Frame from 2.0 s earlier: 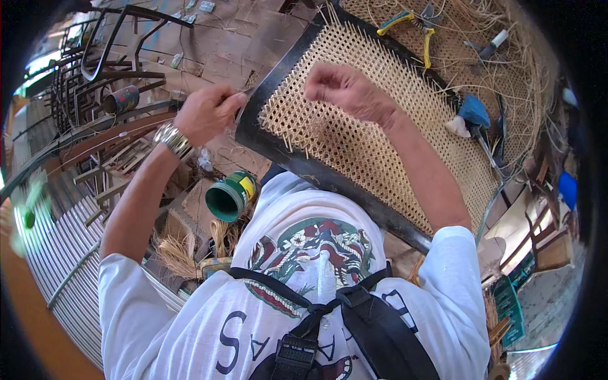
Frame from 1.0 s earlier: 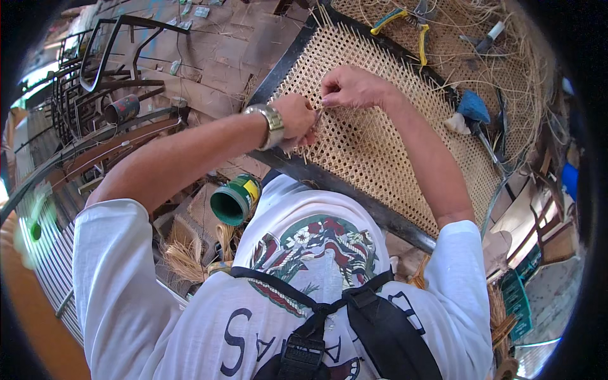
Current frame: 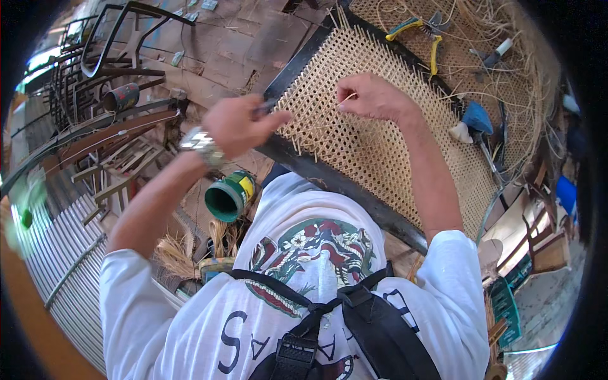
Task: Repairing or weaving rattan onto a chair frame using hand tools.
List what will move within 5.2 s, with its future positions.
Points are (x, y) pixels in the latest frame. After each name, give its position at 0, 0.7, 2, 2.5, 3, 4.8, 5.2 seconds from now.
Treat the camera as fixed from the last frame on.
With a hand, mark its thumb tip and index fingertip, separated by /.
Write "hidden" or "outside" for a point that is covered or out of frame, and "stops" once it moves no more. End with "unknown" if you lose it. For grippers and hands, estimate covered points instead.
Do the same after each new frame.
metal tweezers: (260, 110) (245, 133) (309, 131) (302, 134) (294, 126) (292, 123) (294, 121)
thin rattan strand: (346, 99) (269, 126) (327, 108) (334, 99) (327, 108) (323, 106) (315, 110)
left hand: (283, 116)/(253, 123) (263, 132)/(246, 138) (323, 116)/(310, 129) (326, 117)/(314, 135) (323, 110)/(309, 126) (312, 125)/(299, 127) (312, 116)/(294, 125)
right hand: (346, 107)/(347, 103) (327, 107)/(332, 104) (334, 102)/(337, 100) (341, 94)/(348, 94) (332, 103)/(339, 102) (333, 100)/(337, 97) (325, 108)/(326, 103)

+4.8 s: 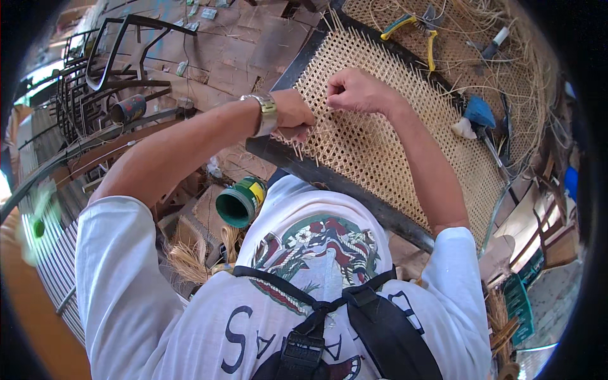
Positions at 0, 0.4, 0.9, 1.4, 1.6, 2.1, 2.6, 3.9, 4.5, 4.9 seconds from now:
metal tweezers: (293, 129) (295, 127) (171, 132) (291, 115) (290, 121) (249, 132) (235, 156) (286, 133) (264, 140) (248, 145)
thin rattan strand: (323, 110) (315, 115) (244, 124) (254, 124) (258, 124) (270, 123) (313, 90) (308, 115) (245, 133) (313, 111)
left hand: (313, 130)/(300, 132) (313, 121)/(296, 131) (183, 132)/(174, 129) (299, 118)/(283, 117) (300, 121)/(287, 124) (266, 127)/(254, 132) (255, 137)/(254, 145) (302, 115)/(285, 135) (223, 140)/(206, 145) (266, 127)/(261, 138)
right hand: (332, 104)/(336, 101) (325, 112)/(326, 107) (331, 113)/(327, 109) (347, 127)/(350, 114) (343, 132)/(350, 112) (322, 141)/(324, 115) (319, 91)/(321, 94) (314, 112)/(318, 107) (309, 124)/(306, 114) (304, 86)/(301, 87)

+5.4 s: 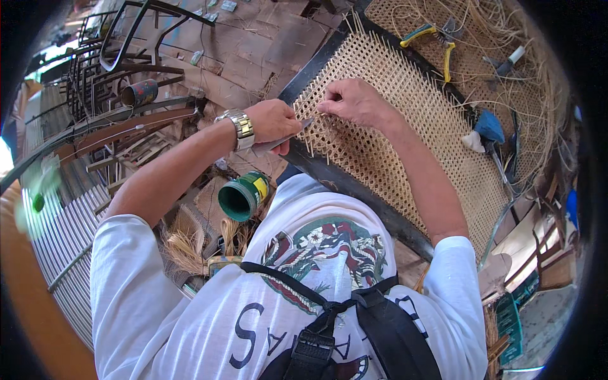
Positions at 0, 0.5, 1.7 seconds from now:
metal tweezers: (283, 136) (284, 139) (274, 145)
right hand: (323, 108)/(334, 105) (315, 113)/(322, 106) (316, 107)/(320, 106)

